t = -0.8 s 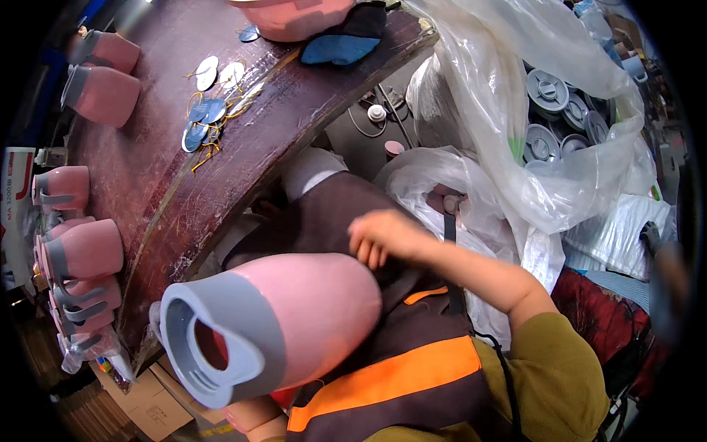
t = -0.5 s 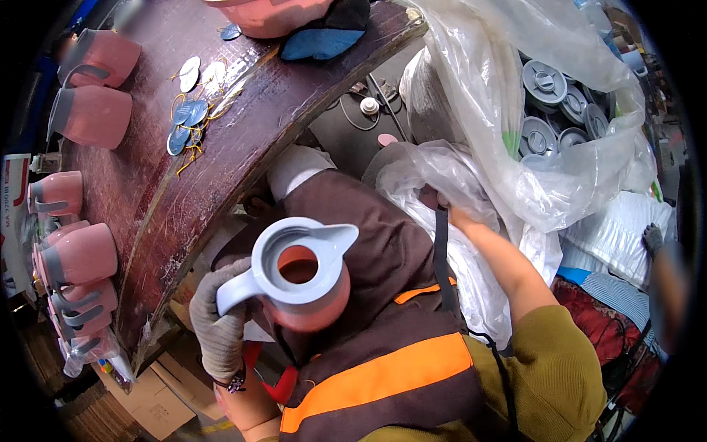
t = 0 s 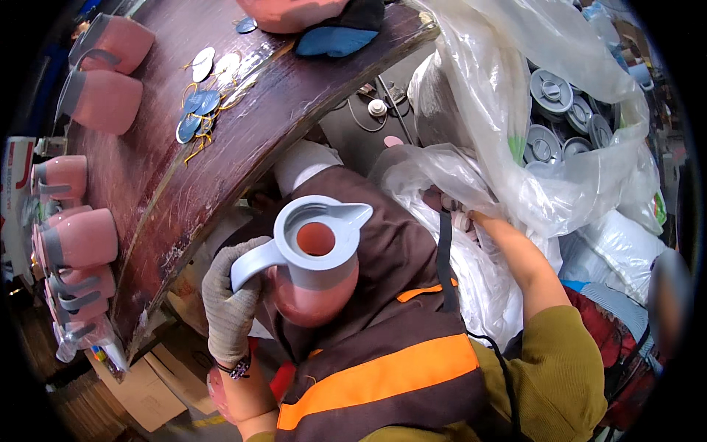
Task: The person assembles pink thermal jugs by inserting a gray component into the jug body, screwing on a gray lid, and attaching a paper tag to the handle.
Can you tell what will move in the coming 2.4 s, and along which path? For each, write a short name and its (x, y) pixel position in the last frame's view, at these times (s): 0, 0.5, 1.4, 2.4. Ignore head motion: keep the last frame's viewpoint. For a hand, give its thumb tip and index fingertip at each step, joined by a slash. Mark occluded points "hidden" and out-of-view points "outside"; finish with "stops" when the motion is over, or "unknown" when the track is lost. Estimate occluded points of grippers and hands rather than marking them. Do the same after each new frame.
pink jug with gray top and handle: (313, 263) (314, 266) (304, 306) (296, 313)
pink screw lid: hidden (396, 171) (329, 307) (335, 300)
left hand: (257, 272)/(259, 248) (281, 289)/(280, 248) (300, 231)/(296, 222) (286, 268)/(283, 253)
right hand: (451, 191)/(456, 183) (404, 210)/(413, 159) (352, 345)/(309, 339) (359, 368)/(304, 330)

